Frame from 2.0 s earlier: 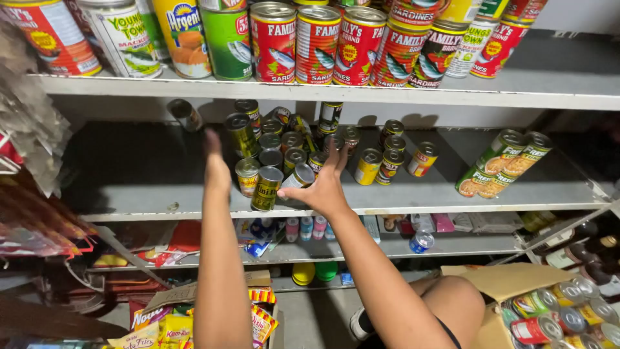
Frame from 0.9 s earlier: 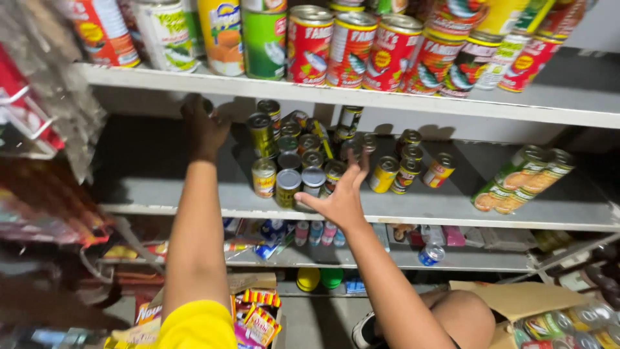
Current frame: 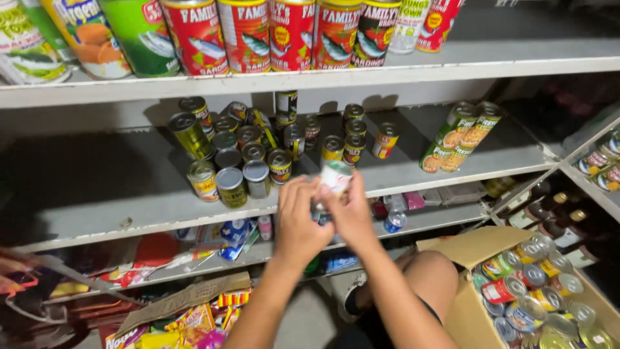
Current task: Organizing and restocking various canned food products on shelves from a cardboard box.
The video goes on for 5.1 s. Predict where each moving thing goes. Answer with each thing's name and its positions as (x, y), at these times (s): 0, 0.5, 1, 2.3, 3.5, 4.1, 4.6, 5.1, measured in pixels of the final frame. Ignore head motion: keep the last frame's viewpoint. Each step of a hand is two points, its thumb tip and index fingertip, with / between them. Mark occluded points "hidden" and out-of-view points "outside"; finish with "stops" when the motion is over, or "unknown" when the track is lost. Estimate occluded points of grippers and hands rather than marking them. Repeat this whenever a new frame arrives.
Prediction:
white Century tuna can: (334, 181) (318, 175) (317, 172) (323, 173) (398, 224) (542, 321) (539, 344) outside
white Century tuna can: (225, 142) (225, 142) hidden hidden (408, 191) (553, 288) (556, 308) (558, 319)
left hand: (335, 204)/(315, 191) (172, 120)/(160, 115) (248, 122)/(247, 118) (233, 126)/(231, 119) (395, 191)/(406, 167) (539, 284)/(563, 279) (557, 315)/(557, 308) (548, 314)/(559, 312)
right hand: (323, 189)/(333, 177) (304, 189)/(327, 167) (316, 186)/(334, 172) (318, 187)/(335, 179) (380, 228)/(403, 204) (518, 311)/(535, 296) (579, 344)/(561, 325) outside/(551, 333)

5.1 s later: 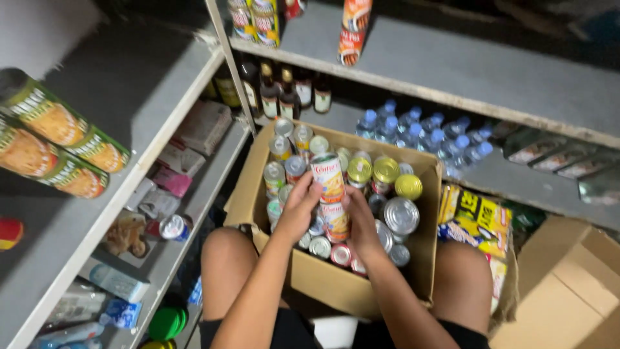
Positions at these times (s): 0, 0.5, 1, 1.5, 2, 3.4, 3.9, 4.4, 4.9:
white Century tuna can: (335, 220) (332, 211) (331, 208) (332, 208) (335, 210) outside (263, 71) stops
white Century tuna can: (328, 178) (332, 168) (332, 164) (333, 163) (336, 161) (392, 5) (406, 10) (406, 10) hidden
left hand: (319, 185)/(327, 169) (325, 190)/(324, 175) (324, 187)/(322, 171) (324, 187)/(322, 172) (329, 186)/(325, 170) (381, 46)/(381, 8) (383, 98)/(380, 57) (106, 247)/(78, 224) outside
right hand: (348, 198)/(335, 189) (347, 190)/(333, 182) (345, 184)/(328, 179) (347, 181)/(330, 176) (352, 179)/(334, 173) (387, 18)/(390, 3) (397, 30)/(430, 11) (118, 198)/(111, 180) outside

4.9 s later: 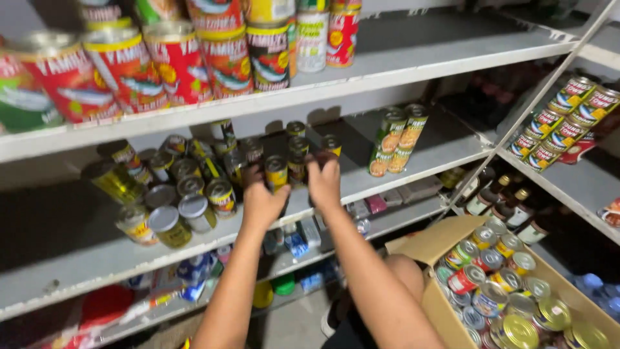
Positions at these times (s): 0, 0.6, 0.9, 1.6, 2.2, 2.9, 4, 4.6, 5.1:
yellow San Marino can: (276, 173) (273, 168) (284, 175) (284, 181) (289, 177) stops
yellow San Marino can: (191, 188) (191, 188) (191, 188) (191, 188) (191, 188) (191, 188) hidden hidden (220, 149)
left hand: (284, 182)/(261, 164) (275, 176)/(260, 160) (297, 182)/(278, 163) (296, 195)/(276, 171) (301, 197)/(280, 182) (302, 194)/(280, 171) (196, 166)/(185, 161) (200, 182)/(175, 151) (225, 123)/(209, 108)
right hand: (309, 157)/(317, 155) (299, 174)/(305, 154) (299, 175)/(304, 157) (302, 171)/(304, 161) (299, 167)/(301, 165) (301, 167)/(301, 167) stops

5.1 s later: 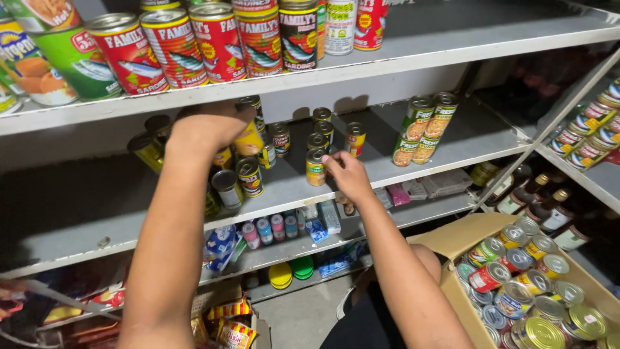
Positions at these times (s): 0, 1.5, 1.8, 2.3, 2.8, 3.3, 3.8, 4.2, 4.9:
yellow San Marino can: (247, 138) (314, 143) stops
olive-gold Uni-Pak can: (210, 203) (210, 203) (210, 203) (210, 203) (210, 203) (210, 203) (201, 201) (236, 176) (240, 191)
olive-gold Uni-Pak can: (146, 152) (146, 152) (146, 152) (146, 152) (146, 152) (159, 156) (141, 169) (161, 213) hidden
left hand: (253, 113)/(239, 99) (311, 164)/(308, 151) (317, 166)/(312, 154) (317, 168)/(313, 154) (162, 169)/(124, 172) (173, 163)/(165, 155) (151, 182)/(142, 169) (169, 223)/(152, 207) (190, 191)/(169, 165)
right hand: (324, 157)/(327, 163) (320, 181)/(322, 160) (326, 167)/(325, 154) (324, 161)/(324, 157) (320, 174)/(330, 168) (214, 219)/(213, 190) (196, 215)/(205, 189) (235, 173)/(247, 153) (252, 175)/(239, 164)

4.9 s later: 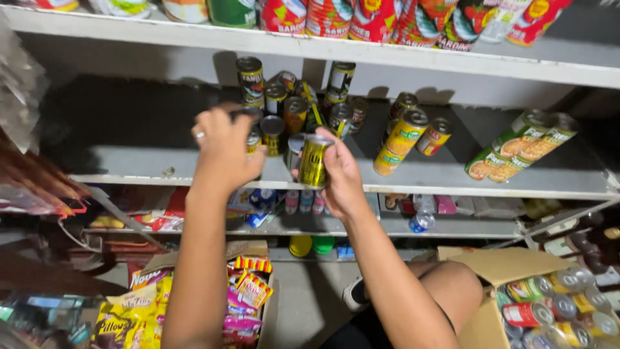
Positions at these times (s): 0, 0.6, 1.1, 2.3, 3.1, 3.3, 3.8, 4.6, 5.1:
olive-gold Uni-Pak can: (314, 161) (325, 187) (401, 234) outside outside outside outside outside outside
olive-gold Uni-Pak can: (272, 135) (277, 115) (413, 189) outside outside outside (602, 345) outside outside
left hand: (261, 145)/(249, 112) (285, 124)/(265, 93) (424, 200)/(409, 170) outside (577, 348)/(586, 346) outside/(584, 343) (574, 345)/(582, 337) outside outside
right hand: (333, 148)/(317, 132) (330, 175)/(319, 156) (415, 223)/(402, 202) outside outside outside outside outside outside

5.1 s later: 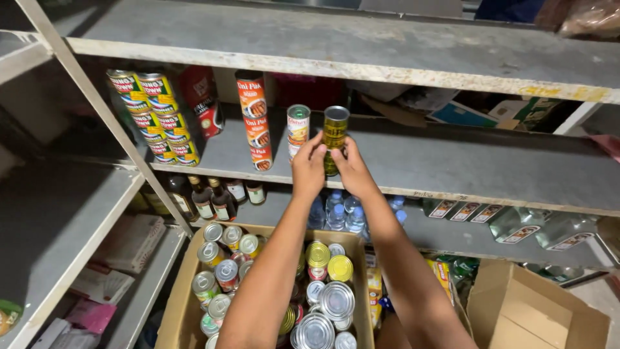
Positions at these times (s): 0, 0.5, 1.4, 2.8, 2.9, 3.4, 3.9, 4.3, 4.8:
left hand: (323, 147)/(320, 133) (323, 149)/(319, 133) (327, 148)/(324, 133) outside outside outside outside outside unknown
right hand: (334, 149)/(335, 136) (329, 148)/(331, 132) (334, 148)/(334, 132) outside outside outside outside outside outside

